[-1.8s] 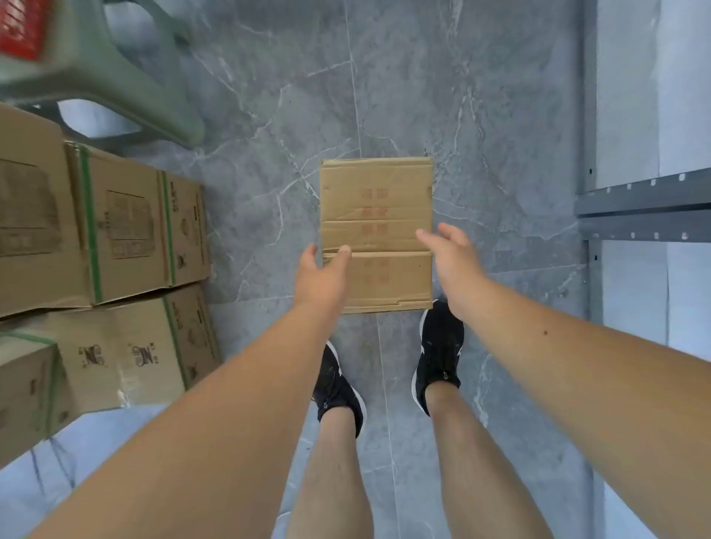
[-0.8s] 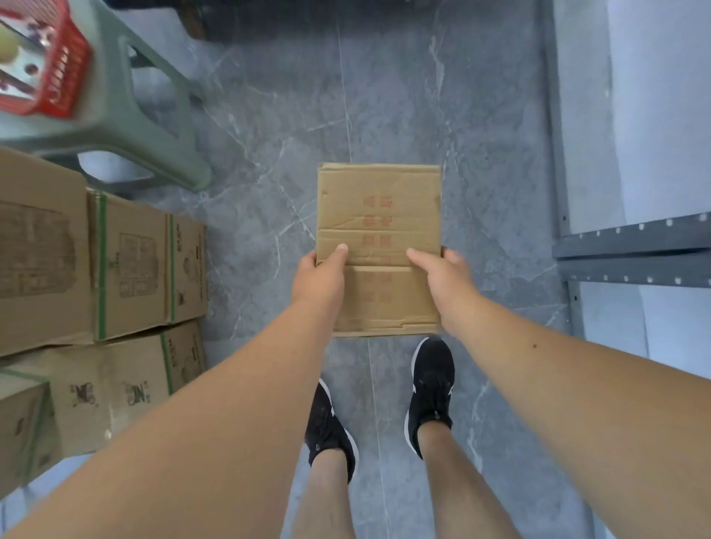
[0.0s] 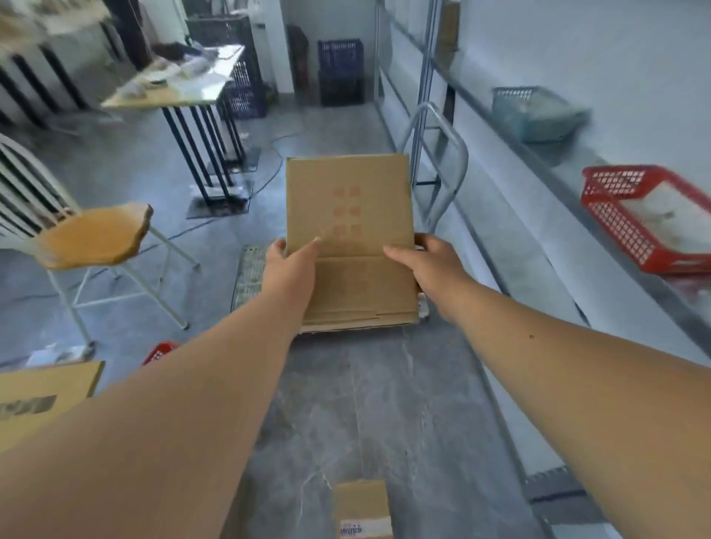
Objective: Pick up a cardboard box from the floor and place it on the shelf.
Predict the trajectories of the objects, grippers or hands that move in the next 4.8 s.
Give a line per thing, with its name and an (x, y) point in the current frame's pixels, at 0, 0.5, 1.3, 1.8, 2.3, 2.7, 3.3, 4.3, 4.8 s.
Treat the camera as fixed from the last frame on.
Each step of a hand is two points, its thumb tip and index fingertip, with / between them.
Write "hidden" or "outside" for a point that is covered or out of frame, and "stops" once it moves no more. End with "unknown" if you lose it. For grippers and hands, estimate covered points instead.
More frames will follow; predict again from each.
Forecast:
brown cardboard box with shipping label and yellow note: (351, 242) outside hidden hidden hidden hidden hidden hidden hidden
left hand: (315, 234)/(290, 237) outside unknown
right hand: (382, 249)/(388, 242) outside unknown

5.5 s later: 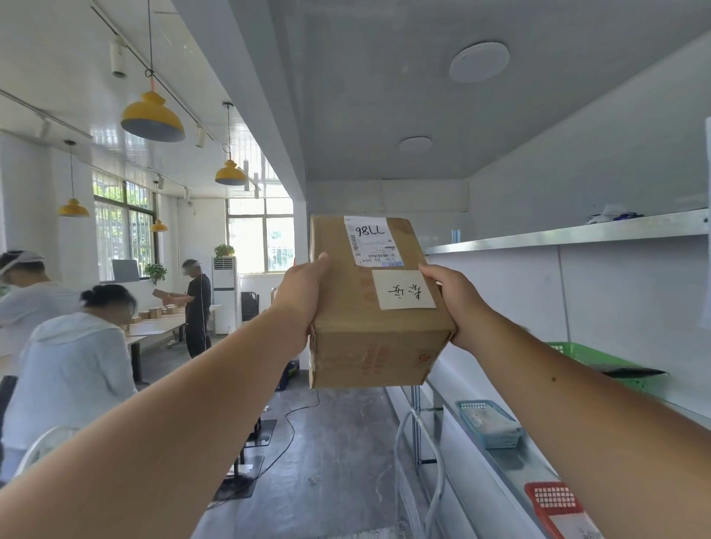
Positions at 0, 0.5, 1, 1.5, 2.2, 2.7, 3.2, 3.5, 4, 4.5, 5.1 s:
brown cardboard box with shipping label and yellow note: (375, 302) (374, 279) (370, 288) (353, 286) (338, 277) (338, 280) (333, 282) (328, 278) (319, 285) (347, 282) (334, 300)
left hand: (328, 252)/(330, 268) (326, 253)/(311, 254) (334, 255)/(317, 248) (298, 242)/(303, 266) (270, 246)/(241, 246) (251, 288)/(247, 281) (252, 295)/(264, 272) (231, 278)/(276, 281) (228, 276)/(212, 267) (240, 290)/(266, 304) (260, 306)/(281, 318)
right hand: (419, 272)/(403, 280) (404, 258)/(405, 252) (401, 270)/(389, 270) (377, 288)/(385, 276) (379, 287)/(402, 276) (381, 274)/(391, 271) (372, 290)/(381, 278) (374, 293)/(385, 277) (367, 293)/(379, 279) (391, 267)/(374, 269) (419, 269)/(368, 272)

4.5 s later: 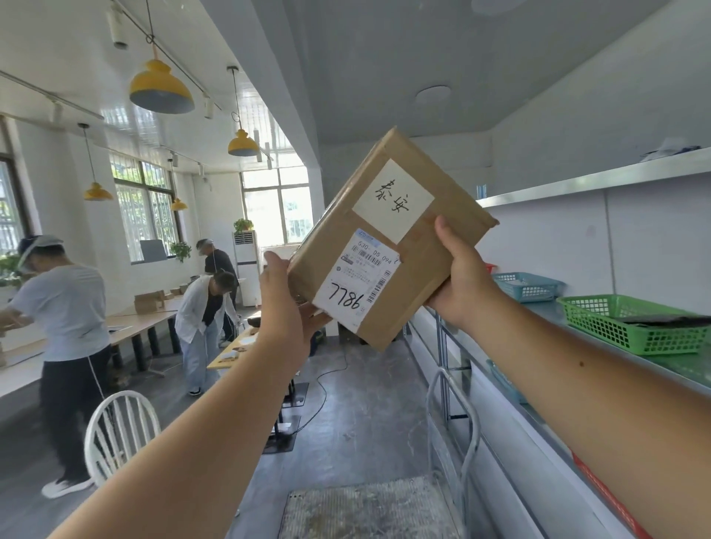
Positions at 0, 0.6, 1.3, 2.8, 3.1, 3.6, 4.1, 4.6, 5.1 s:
brown cardboard box with shipping label and yellow note: (386, 239) (374, 258) (363, 271) (377, 332) (383, 349) (379, 395) (377, 392) (456, 446) outside
left hand: (276, 252)/(302, 267) (299, 267)/(317, 281) (286, 270)/(302, 265) (302, 348)/(332, 353) (305, 356)/(334, 358) (297, 378)/(333, 385) (293, 407)/(329, 405) (326, 467)/(350, 401) outside/(652, 520)
right hand: (433, 219)/(413, 224) (464, 219)/(409, 226) (432, 232)/(392, 244) (463, 330)/(421, 330) (465, 344)/(423, 342) (456, 357)/(417, 373) (468, 414)/(429, 395) (608, 502)/(532, 462) unknown

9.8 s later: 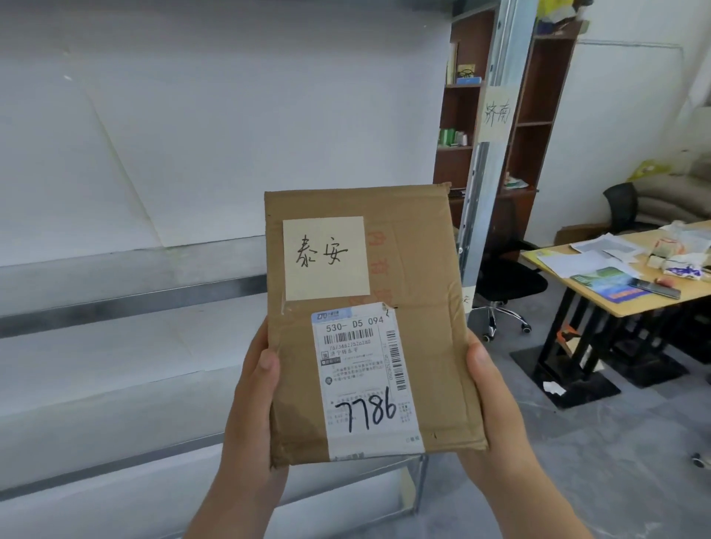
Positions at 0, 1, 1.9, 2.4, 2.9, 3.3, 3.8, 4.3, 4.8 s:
brown cardboard box with shipping label and yellow note: (369, 325) (459, 281) (439, 371) (431, 407) (419, 405) (402, 408) (374, 397) (354, 375) (348, 366)
left hand: (293, 359)/(307, 311) (396, 304)/(391, 284) (394, 395)/(387, 372) (382, 421)/(387, 409) (373, 415)/(380, 406) (357, 411)/(364, 409) (331, 401)/(347, 403) (318, 381)/(328, 383) (337, 387)/(332, 374)
right hand: (465, 337)/(419, 309) (567, 285)/(508, 274) (511, 373)/(475, 374) (498, 400)/(465, 402) (477, 394)/(453, 399) (451, 389)/(436, 400) (418, 387)/(405, 393) (391, 370)/(382, 386) (390, 355)/(375, 369)

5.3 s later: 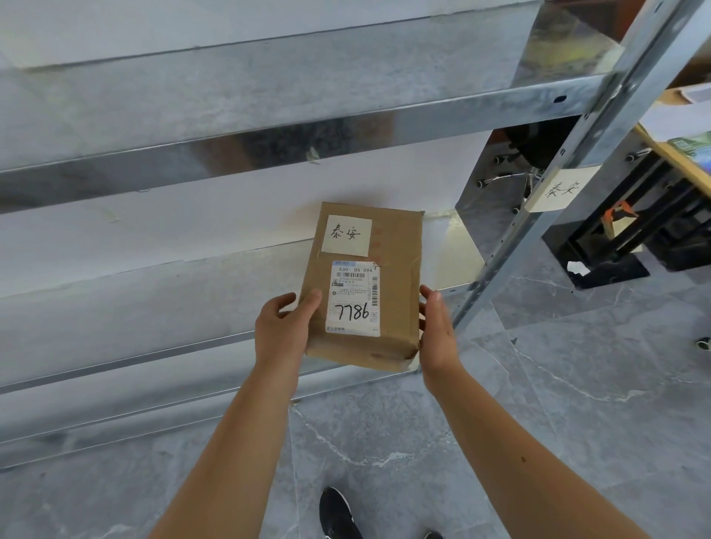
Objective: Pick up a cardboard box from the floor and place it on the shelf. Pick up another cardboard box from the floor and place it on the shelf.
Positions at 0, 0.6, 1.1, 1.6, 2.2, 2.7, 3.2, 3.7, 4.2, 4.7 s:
brown cardboard box with shipping label and yellow note: (366, 284) (348, 269) (341, 256) (343, 250) (335, 244) (335, 244) (335, 244) (335, 244) hidden hidden
left hand: (314, 290)/(296, 293) (352, 340)/(286, 272) (283, 304)/(288, 273) (289, 294)/(284, 260) (325, 324)/(255, 297) (308, 398)/(241, 385) outside outside outside outside
right hand: (435, 289)/(409, 286) (365, 316)/(369, 332) (375, 290)/(424, 251) (368, 283)/(403, 253) (388, 295)/(424, 270) (376, 346)/(385, 302) (113, 538)/(117, 470) outside outside outside

